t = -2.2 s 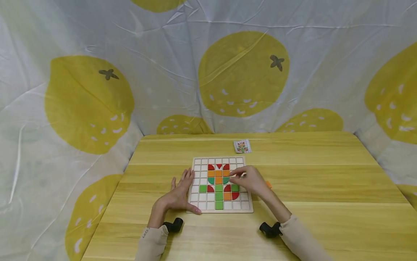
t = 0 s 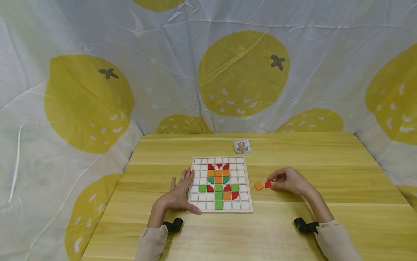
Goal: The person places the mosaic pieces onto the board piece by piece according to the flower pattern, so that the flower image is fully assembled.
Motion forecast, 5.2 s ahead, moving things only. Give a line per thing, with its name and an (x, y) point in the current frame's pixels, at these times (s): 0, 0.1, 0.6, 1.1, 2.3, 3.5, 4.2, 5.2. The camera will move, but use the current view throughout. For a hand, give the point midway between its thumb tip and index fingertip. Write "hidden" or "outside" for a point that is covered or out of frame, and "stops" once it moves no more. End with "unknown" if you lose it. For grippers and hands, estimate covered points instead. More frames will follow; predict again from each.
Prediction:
red quarter-circle mosaic piece: (268, 184) (267, 185) (264, 183) (261, 182) (216, 192) (203, 196) stops
right hand: (266, 184) (265, 184) (261, 184) (258, 185) (213, 195) (199, 198) (204, 191) (253, 186)

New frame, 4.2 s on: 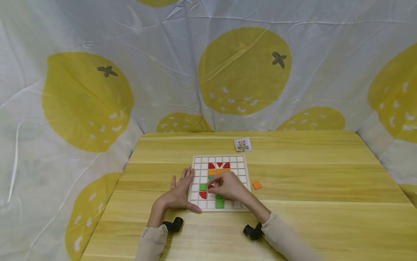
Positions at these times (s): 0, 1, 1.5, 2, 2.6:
orange square mosaic piece: (257, 185) (256, 184) (255, 182) (225, 190) (212, 196)
right hand: (204, 190) (254, 185) (252, 185) (222, 192) (209, 199)

